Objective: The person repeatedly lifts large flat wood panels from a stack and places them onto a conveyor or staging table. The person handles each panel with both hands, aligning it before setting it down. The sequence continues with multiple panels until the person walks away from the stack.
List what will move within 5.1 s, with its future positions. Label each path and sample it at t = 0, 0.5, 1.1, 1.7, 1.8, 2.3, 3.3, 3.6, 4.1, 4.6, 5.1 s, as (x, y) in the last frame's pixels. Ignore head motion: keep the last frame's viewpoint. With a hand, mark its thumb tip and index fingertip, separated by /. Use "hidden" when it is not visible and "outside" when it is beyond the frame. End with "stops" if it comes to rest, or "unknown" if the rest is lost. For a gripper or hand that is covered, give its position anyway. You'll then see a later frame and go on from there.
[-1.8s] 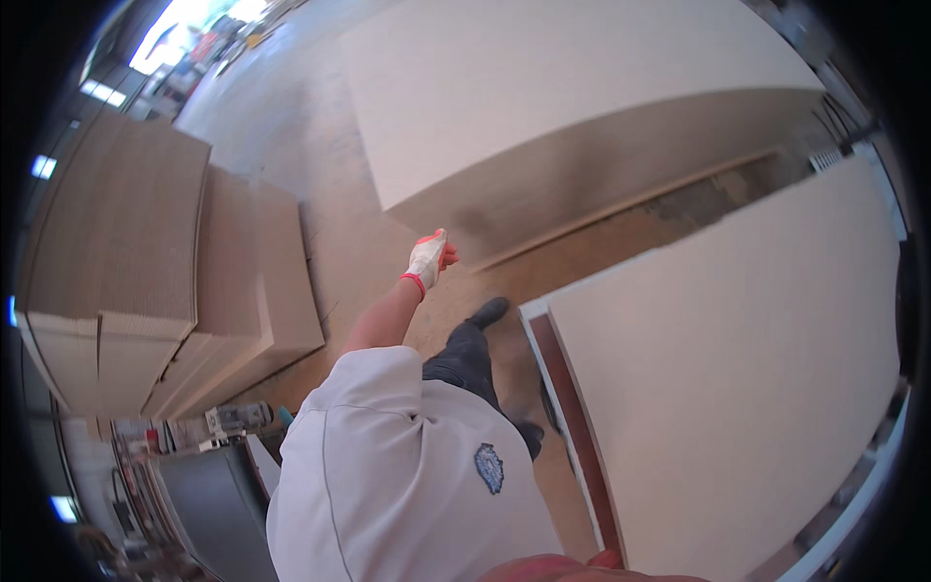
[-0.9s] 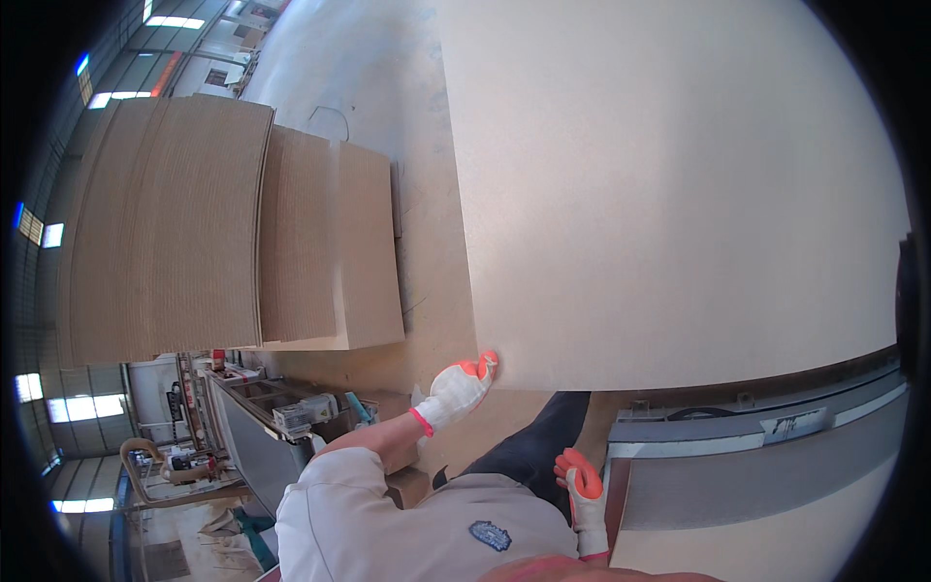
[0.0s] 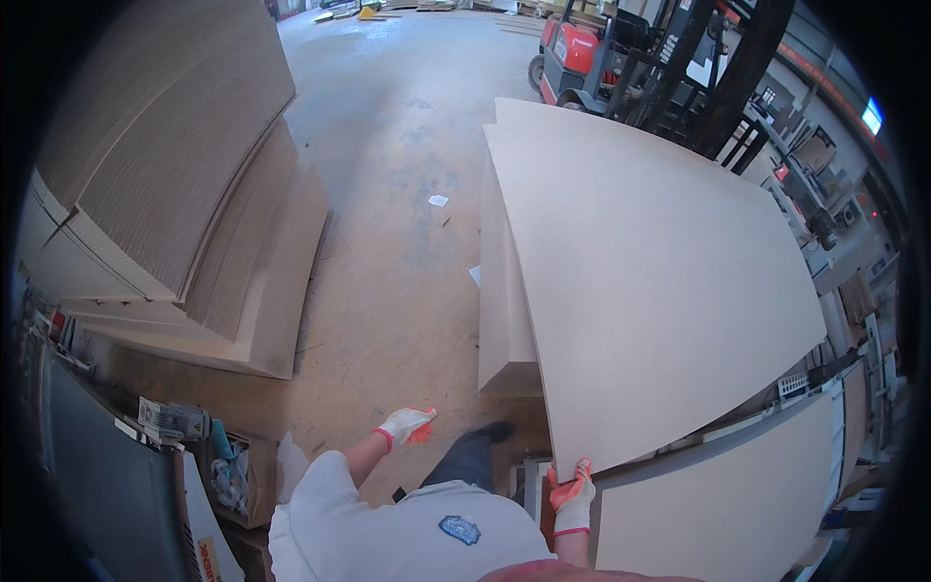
large beige wood panel: (669, 269) (628, 466) (520, 487) (570, 500) (565, 509) (679, 536) (693, 555) (687, 572) outside (693, 570) (705, 532)
left hand: (440, 407)/(434, 427) (397, 350)/(414, 357) (312, 352)/(323, 349) (378, 352)/(391, 355) (404, 380)/(420, 390) (532, 464)/(528, 471) (579, 403)/(584, 411) (583, 430)/(586, 435) (568, 423)/(565, 420) (587, 451)/(588, 450) (483, 334)/(473, 356)
right hand: (588, 462)/(582, 457) outside outside outside outside outside outside outside outside outside outside

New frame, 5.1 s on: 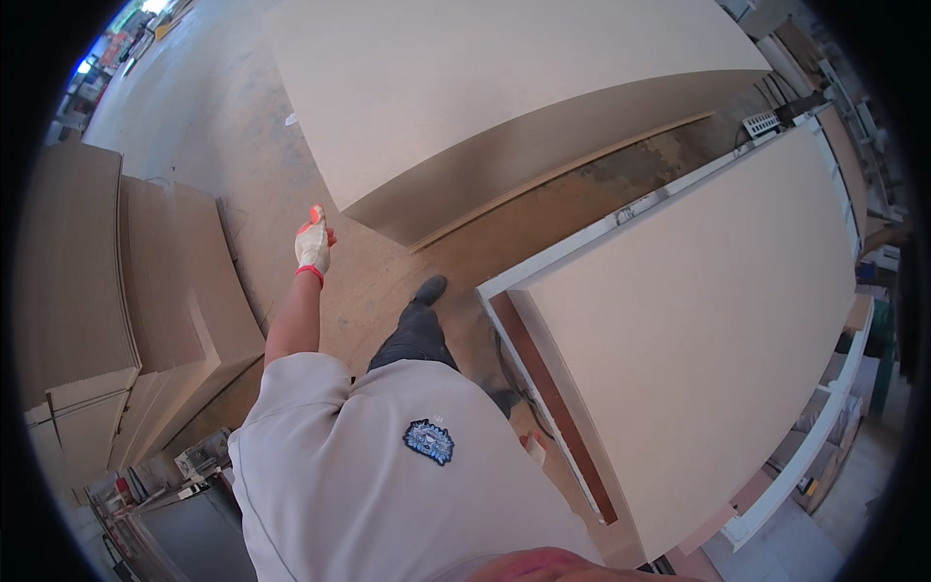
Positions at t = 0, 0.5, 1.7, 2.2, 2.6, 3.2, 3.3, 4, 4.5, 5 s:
large beige wood panel: (480, 58) (468, 80) (561, 280) (451, 382) (469, 392) (699, 348) (720, 336) (803, 215) (803, 215) hidden
left hand: (324, 205)/(333, 227) (368, 211)/(364, 244) (260, 278)/(281, 279) (234, 380)/(246, 370) (236, 357)/(257, 347) (396, 259)/(414, 255) (442, 235)/(453, 237) (296, 276)/(298, 291) (248, 268)/(257, 280) (222, 241)/(226, 246)
right hand: (535, 431)/(529, 436) (414, 243)/(413, 242) (610, 482)/(602, 477) outside/(490, 581) outside (594, 578)/(580, 570) (620, 563)/(600, 560) (543, 323)/(547, 311) (387, 133)/(408, 122) (428, 111)/(445, 98)

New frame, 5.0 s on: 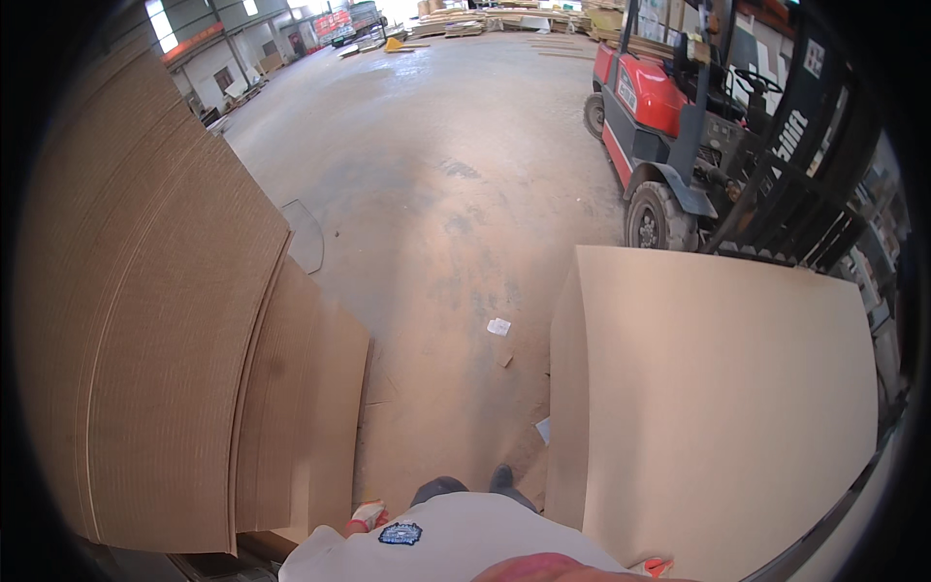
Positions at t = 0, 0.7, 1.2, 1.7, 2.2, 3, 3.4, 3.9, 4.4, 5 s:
left hand: (383, 492)/(386, 503) (435, 219)/(436, 230) (440, 214)/(437, 219) (453, 149)/(453, 152) (467, 111)/(468, 113) (481, 73)/(481, 74) (483, 67)/(483, 68) (477, 73)/(478, 73) (475, 47)/(475, 49) (469, 58)/(470, 58)
right hand: (658, 548)/(675, 542) (638, 290)/(654, 286) (601, 209)/(604, 213) (530, 132)/(531, 138) (551, 139)/(550, 142) (535, 90)/(536, 92) (539, 86)/(540, 87) (514, 55)/(516, 57) (520, 62)/(521, 63) (499, 45)/(500, 46)

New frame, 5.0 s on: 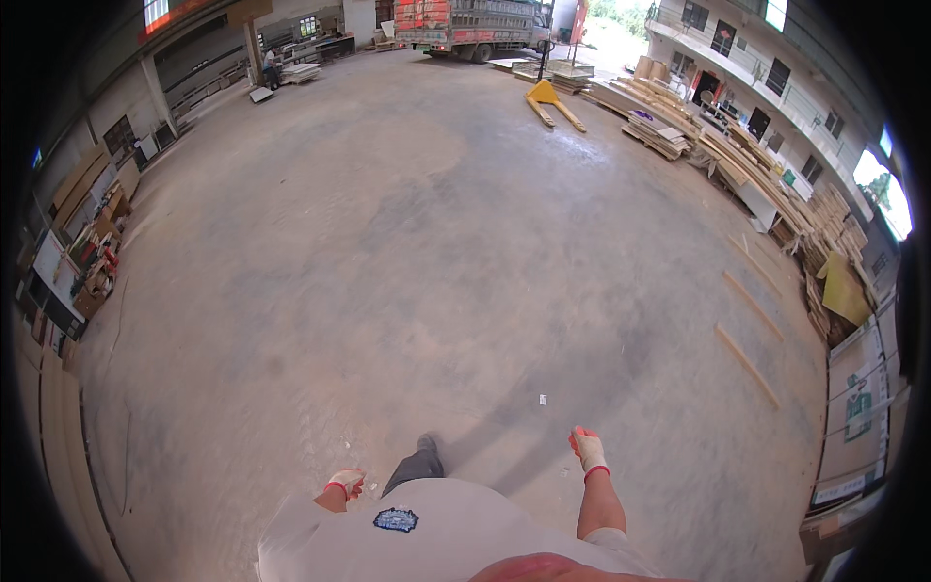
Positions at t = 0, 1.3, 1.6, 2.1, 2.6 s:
left hand: (366, 475)/(364, 483) (417, 396)/(412, 405) (420, 371)/(421, 381) (416, 381)/(416, 390) (415, 387)/(417, 397)
right hand: (572, 430)/(571, 435) (537, 369)/(541, 378) (543, 370)/(545, 379) (532, 373)/(535, 384) (532, 364)/(532, 375)

